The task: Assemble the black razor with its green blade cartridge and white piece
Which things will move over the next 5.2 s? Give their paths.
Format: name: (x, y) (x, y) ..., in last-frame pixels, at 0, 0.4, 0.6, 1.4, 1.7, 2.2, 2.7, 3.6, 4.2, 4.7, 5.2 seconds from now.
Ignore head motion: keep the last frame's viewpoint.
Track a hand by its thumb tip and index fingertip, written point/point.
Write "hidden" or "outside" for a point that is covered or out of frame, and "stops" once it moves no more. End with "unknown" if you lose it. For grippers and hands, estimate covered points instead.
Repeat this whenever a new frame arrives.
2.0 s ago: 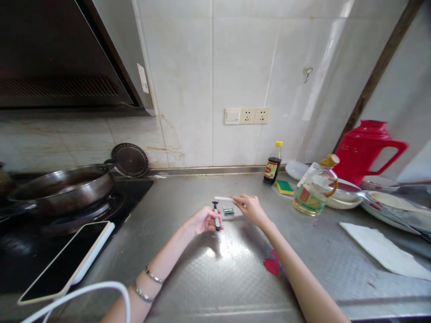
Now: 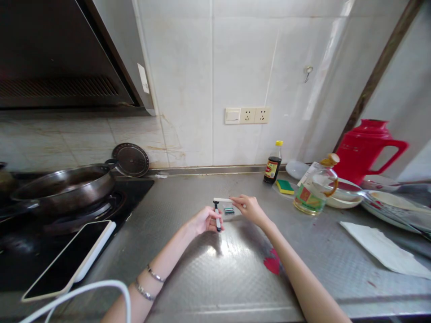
white toothbrush-like piece: (232, 201) (234, 200) (234, 199) (237, 217) (234, 219) (234, 224) (234, 222) (232, 224) (228, 229) (237, 233) (236, 233)
right hand: (234, 202)/(229, 199) (235, 202)/(231, 199) (236, 201)/(231, 198) (236, 214)/(233, 214) (234, 217)/(231, 219) (233, 223)/(230, 224) (233, 221)/(230, 222) (233, 224)/(230, 224) (229, 228)/(225, 227) (238, 238)/(236, 222) (236, 240)/(234, 223)

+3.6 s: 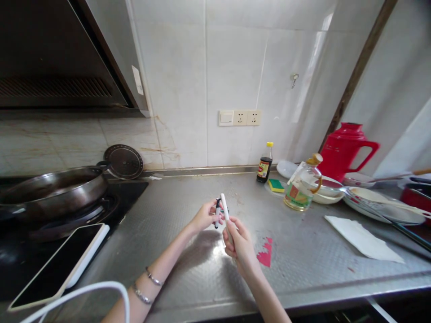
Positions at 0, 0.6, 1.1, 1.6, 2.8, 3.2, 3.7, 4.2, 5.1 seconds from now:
white toothbrush-like piece: (227, 222) (223, 226) (231, 229) (230, 230) (222, 236) (234, 200) (228, 199) (224, 200) (224, 200)
left hand: (224, 218)/(222, 209) (223, 219)/(222, 209) (220, 212)/(220, 211) (214, 211)/(220, 212) (215, 212)/(219, 212) (216, 210)/(214, 204) (213, 211)/(215, 208) (215, 214)/(217, 210) (216, 216)/(217, 213)
right hand: (227, 221)/(225, 221) (224, 225)/(220, 225) (232, 234)/(230, 219) (230, 236)/(228, 221) (225, 239)/(220, 226) (234, 208)/(231, 195) (228, 200)/(222, 196) stops

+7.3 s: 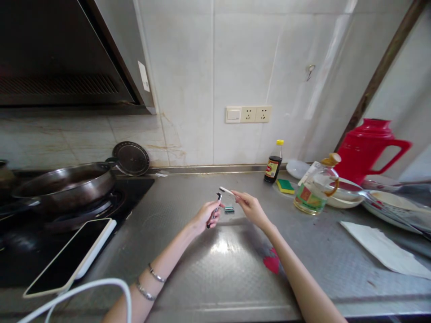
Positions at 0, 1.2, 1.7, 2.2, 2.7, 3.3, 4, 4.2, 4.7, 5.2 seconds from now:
black and silver razor handle: (214, 211) (216, 202) (215, 206) (217, 207) (218, 209) (218, 212) (215, 201) (217, 202) (216, 204) (217, 208)
white toothbrush-like piece: (235, 196) (235, 199) (236, 197) (231, 205) (232, 214) (228, 223) (238, 217) (236, 219) (228, 226) (230, 220)
right hand: (237, 199)/(231, 192) (237, 200)/(230, 197) (238, 199)/(232, 195) (231, 202)/(227, 205) (227, 208)/(224, 212) (224, 211)/(221, 216) (237, 219)/(234, 207) (236, 224)/(234, 209) (231, 228)/(228, 213) (229, 226)/(224, 211)

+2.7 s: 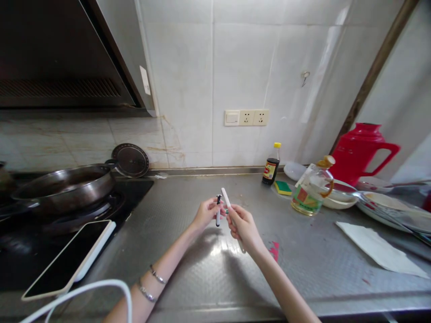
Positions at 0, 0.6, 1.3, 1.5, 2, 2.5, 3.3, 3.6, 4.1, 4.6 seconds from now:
black and silver razor handle: (218, 211) (218, 214) (215, 203) (217, 204) (216, 205) (217, 210) (220, 218) stops
white toothbrush-like piece: (232, 215) (228, 224) (237, 218) (236, 220) (227, 227) (230, 221) (238, 199) (235, 198) (234, 208) (229, 212)
left hand: (223, 205)/(223, 203) (224, 206)/(223, 203) (222, 204)/(222, 204) (222, 206)/(224, 205) (221, 207)/(224, 206) (223, 205)/(222, 205) (225, 210)/(225, 212) (225, 209)/(226, 211) stops
right hand: (227, 209)/(224, 213) (224, 212)/(221, 217) (237, 220)/(234, 208) (236, 225)/(234, 211) (231, 229)/(228, 214) (229, 227)/(224, 212) (237, 201)/(229, 195) (238, 202)/(231, 195) (235, 212)/(230, 200) (231, 215)/(227, 202)

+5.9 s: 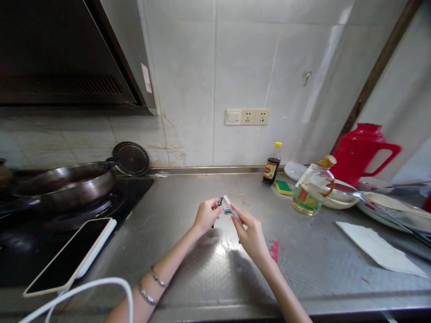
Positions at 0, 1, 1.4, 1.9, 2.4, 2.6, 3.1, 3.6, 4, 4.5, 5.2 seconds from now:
black and silver razor handle: (217, 211) (211, 203) (208, 199) (207, 199) (207, 199) (206, 199) (206, 199) (206, 199) (207, 200) (209, 203) (210, 205)
white toothbrush-like piece: (234, 211) (242, 210) (238, 212) (228, 213) (220, 214) (220, 214) (219, 213) (220, 224) stops
left hand: (225, 207)/(225, 206) (216, 195)/(216, 195) (212, 191)/(213, 191) (211, 191)/(212, 190) (211, 190)/(211, 190) (210, 190)/(211, 190) (210, 190)/(211, 190) (210, 191)/(211, 191) (211, 191)/(212, 192) (214, 194)/(214, 196) (215, 196)/(215, 198)
right hand: (235, 216)/(230, 204) (245, 214)/(239, 205) (240, 214)/(234, 211) (228, 213)/(226, 217) (220, 212)/(220, 215) (219, 209)/(217, 210) (220, 212)/(218, 216) (220, 217)/(221, 218) (219, 217)/(221, 218) (234, 204)/(233, 206) (230, 207)/(227, 209)

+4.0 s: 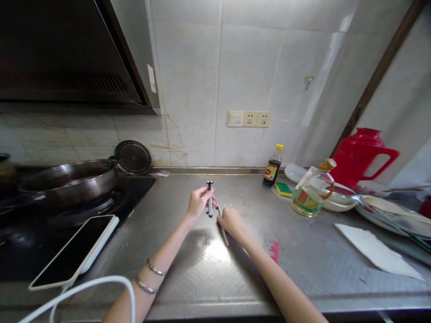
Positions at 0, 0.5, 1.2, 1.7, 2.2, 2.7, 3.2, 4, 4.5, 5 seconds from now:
black and silver razor handle: (210, 199) (212, 203) (212, 204) (212, 204) (215, 202) (215, 204) (213, 202) (213, 200) (219, 204) (219, 205)
green blade cartridge: (230, 209) (230, 209) (229, 208) (229, 208) (229, 198) (225, 198) (224, 197) (225, 188) (223, 188) (221, 190)
left hand: (214, 190)/(215, 191) (217, 194)/(217, 195) (218, 195)/(218, 197) (217, 195)/(217, 197) (220, 197)/(219, 195) (222, 198)/(220, 196) (220, 196)/(218, 194) (220, 196)/(214, 195) (227, 206)/(220, 205) (227, 206)/(219, 206)
right hand: (221, 216)/(222, 218) (236, 205)/(234, 206) (232, 207)/(229, 209) (232, 207)/(230, 209) (231, 199)/(229, 199) (226, 199)/(222, 198) (227, 201)/(222, 198) (229, 191)/(227, 194) (228, 192)/(225, 194) (226, 194)/(223, 196)

